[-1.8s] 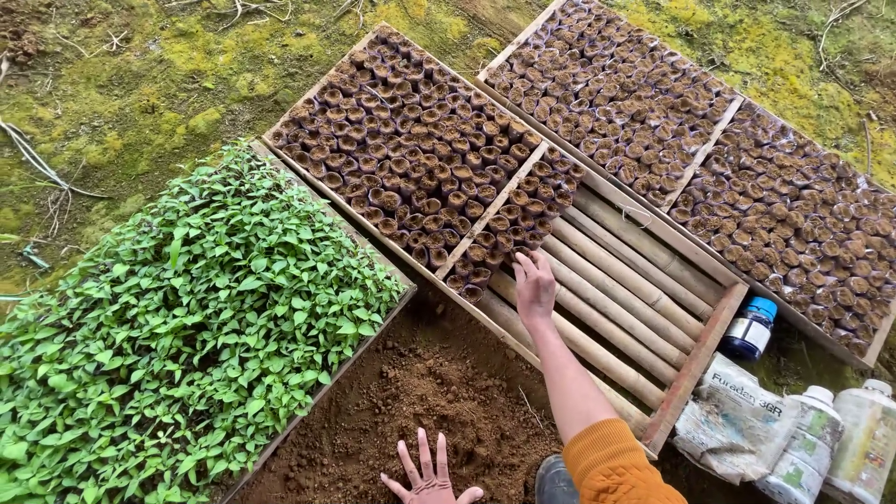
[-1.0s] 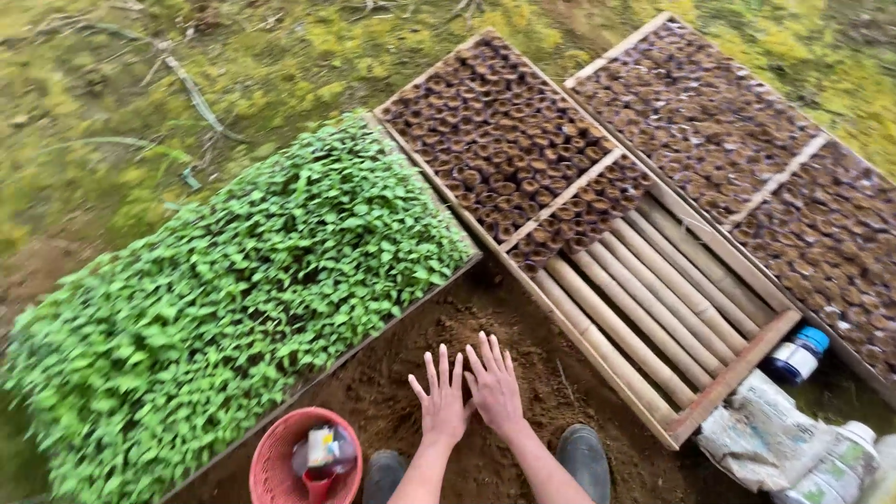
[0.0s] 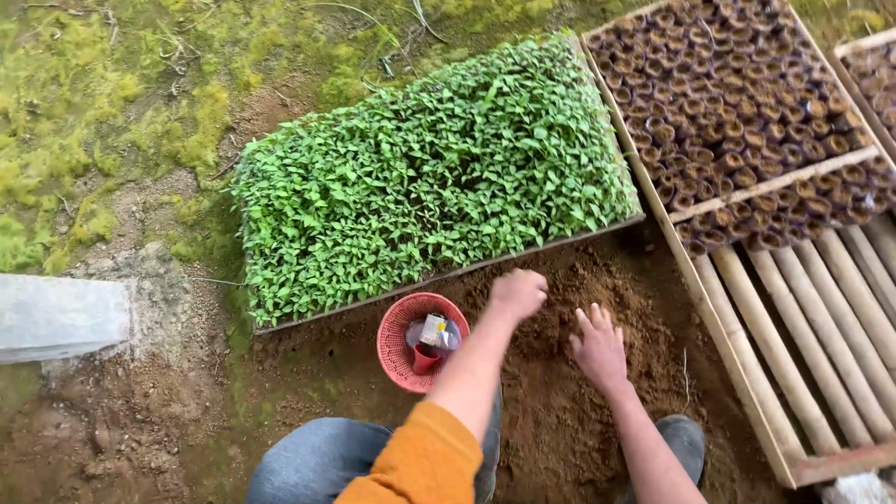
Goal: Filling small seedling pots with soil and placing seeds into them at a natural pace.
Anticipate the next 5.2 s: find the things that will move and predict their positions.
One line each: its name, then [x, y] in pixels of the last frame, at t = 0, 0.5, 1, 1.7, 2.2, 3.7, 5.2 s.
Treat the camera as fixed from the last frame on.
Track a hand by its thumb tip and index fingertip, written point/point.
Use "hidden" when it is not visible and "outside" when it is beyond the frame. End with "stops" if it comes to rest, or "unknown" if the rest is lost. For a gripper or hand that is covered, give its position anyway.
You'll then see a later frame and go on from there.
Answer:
small clear plastic seedling bag: hidden hidden hidden [569, 328] [597, 322] [604, 311] [609, 314]
left hand: [543, 298]/[546, 298] [440, 334]/[441, 325] [440, 322]/[444, 328] [564, 327]/[567, 329] [591, 315]/[590, 313] [605, 311]/[602, 313] [597, 284]/[594, 281]
right hand: [570, 336]/[578, 308] [582, 356]/[579, 322] [573, 353]/[578, 320] [577, 320]/[580, 300] [610, 319]/[618, 305] [594, 325]/[603, 321] [622, 319]/[619, 318]

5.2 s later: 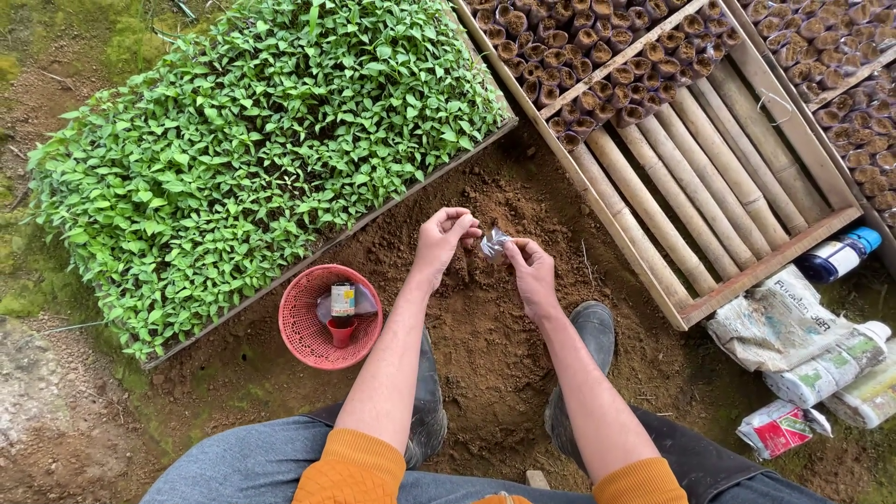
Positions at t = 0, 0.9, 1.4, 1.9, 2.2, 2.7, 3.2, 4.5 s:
small clear plastic seedling bag: [493, 242] [496, 238] [504, 248] [471, 243] [461, 244] [472, 247] [483, 245] [485, 246]
left hand: [471, 216]/[470, 212] [492, 236]/[482, 213] [500, 245]/[484, 223] [479, 235]/[468, 208] [482, 270]/[483, 266] [489, 282]/[479, 274] [501, 276]/[498, 251] [500, 278]/[490, 273]
right hand: [507, 242]/[504, 242] [499, 249]/[507, 231] [491, 256]/[506, 232] [494, 292]/[490, 275] [506, 276]/[494, 251] [494, 245]/[492, 241] [488, 249]/[481, 241] [511, 244]/[500, 226]

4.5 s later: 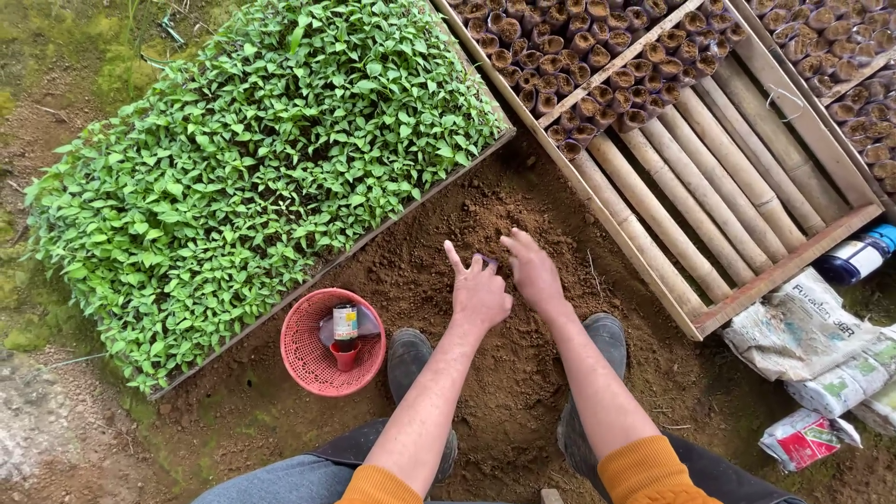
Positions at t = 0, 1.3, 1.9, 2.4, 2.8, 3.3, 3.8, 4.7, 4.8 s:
small clear plastic seedling bag: [486, 263] [478, 264] [474, 263] [487, 264] [464, 271] [483, 267] stops
left hand: [502, 297]/[492, 291] [484, 296]/[484, 291] [483, 292]/[483, 287] [491, 293]/[493, 292] [475, 296]/[472, 296] [493, 293]/[497, 282] [487, 301]/[484, 291] stops
right hand: [513, 259]/[501, 240] [500, 261]/[494, 253] [507, 282]/[494, 269] [500, 259]/[496, 246] [484, 258]/[488, 235] [491, 260]/[481, 253] [520, 261]/[514, 261] [520, 246]/[525, 235] [522, 245]/[526, 232]

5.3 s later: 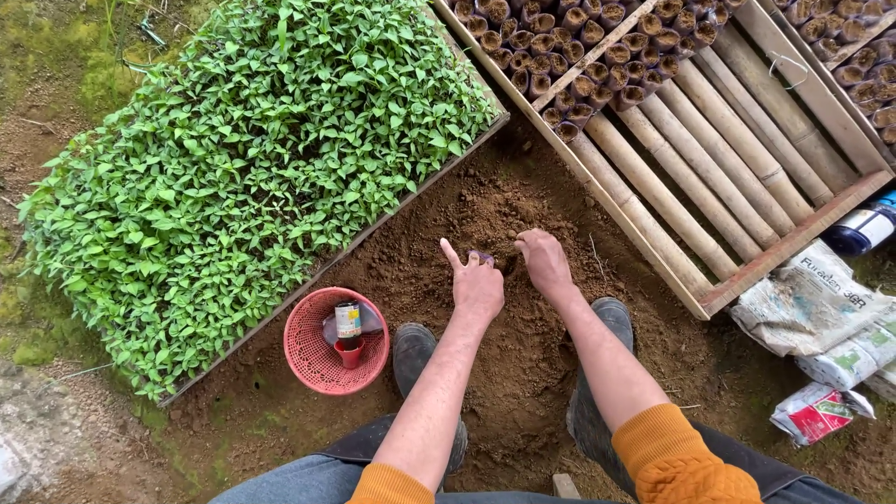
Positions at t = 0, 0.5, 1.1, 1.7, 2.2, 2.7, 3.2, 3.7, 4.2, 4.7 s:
small clear plastic seedling bag: [483, 259] [484, 258] [482, 259] [486, 258] [476, 242] [480, 246] [466, 259] [482, 245] [480, 254] [492, 256]
left hand: [494, 289]/[492, 285] [492, 288]/[491, 284] [491, 288]/[490, 282] [492, 285]/[492, 284] [485, 270]/[488, 271] [488, 274]/[488, 272] [477, 284]/[473, 284] [488, 275]/[488, 272] [487, 283]/[488, 280] [498, 284]/[500, 281]
right hand: [513, 244]/[518, 244] [521, 228]/[526, 258] [514, 242]/[518, 223] [504, 236]/[499, 231] [506, 236]/[494, 226] [493, 240]/[487, 229] [482, 247]/[475, 235] [499, 242]/[480, 225] [494, 235]/[489, 232] [503, 235]/[497, 231]

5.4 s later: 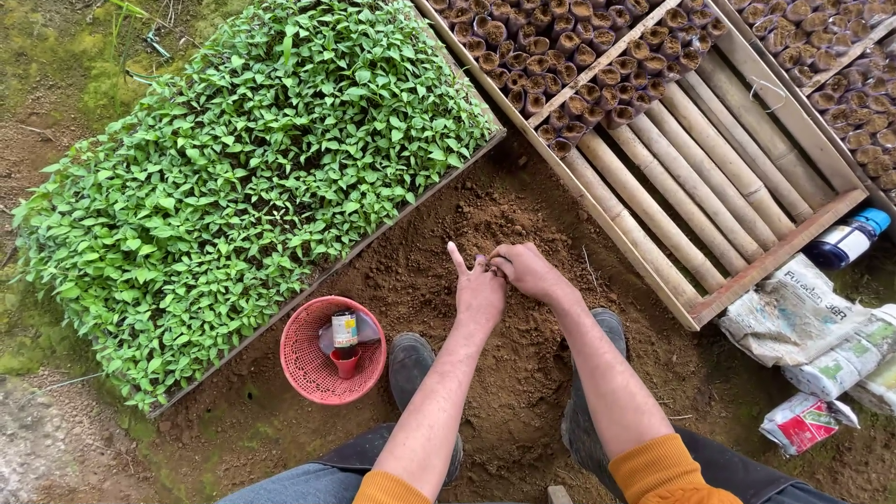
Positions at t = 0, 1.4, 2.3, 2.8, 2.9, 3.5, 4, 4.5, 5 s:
small clear plastic seedling bag: [490, 266] [485, 273] [479, 272] [476, 271] [472, 274] [477, 278] [480, 276] [481, 274] [461, 281]
left hand: [496, 289]/[501, 276] [498, 306]/[495, 295] [481, 298]/[487, 294] [459, 284]/[475, 279] [447, 280]/[468, 273] [442, 286]/[455, 277] [453, 250]/[486, 263] [462, 245]/[490, 266] [441, 249]/[467, 275]
right hand: [492, 263]/[488, 267] [493, 250]/[488, 245] [504, 266]/[487, 257] [491, 276]/[485, 275] [484, 280]/[481, 275] [487, 279]/[474, 278] [482, 274]/[473, 259] [488, 292]/[481, 289] [493, 272]/[486, 259]

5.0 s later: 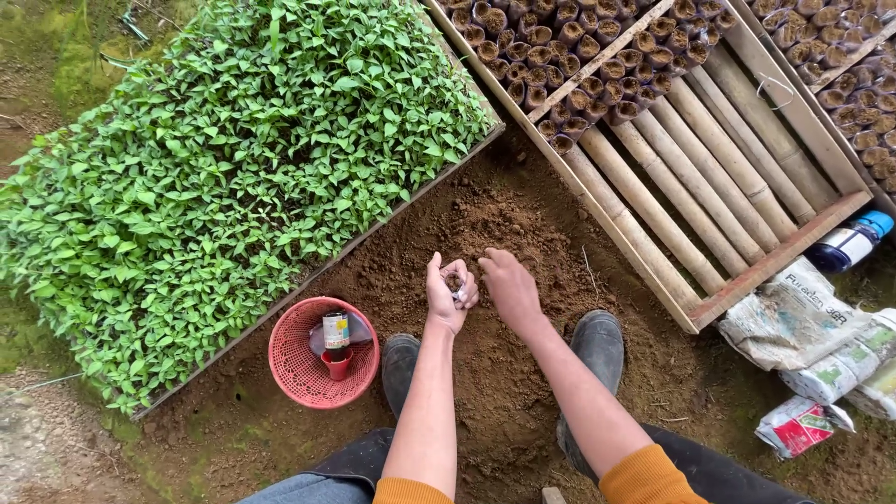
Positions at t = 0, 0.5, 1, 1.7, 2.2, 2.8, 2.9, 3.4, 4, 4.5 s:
small clear plastic seedling bag: [456, 287] [463, 282] [463, 286] [467, 282] [461, 281] [451, 275] [452, 277] [466, 278] [475, 278] [460, 274]
left hand: [436, 252]/[463, 281] [448, 251]/[474, 274] [451, 251]/[476, 268] [452, 256]/[476, 270] [460, 250]/[473, 270] [444, 247]/[462, 267] [443, 246]/[465, 269] [455, 248]/[478, 267] [464, 244]/[484, 264] [449, 249]/[471, 261]
right hand: [489, 276]/[482, 262] [494, 270]/[490, 263] [468, 300]/[456, 280] [489, 289]/[485, 286] [472, 287]/[476, 285] [485, 285]/[470, 269] [484, 289]/[468, 274] [487, 278]/[479, 265] [485, 289]/[474, 273] [505, 271]/[496, 256]

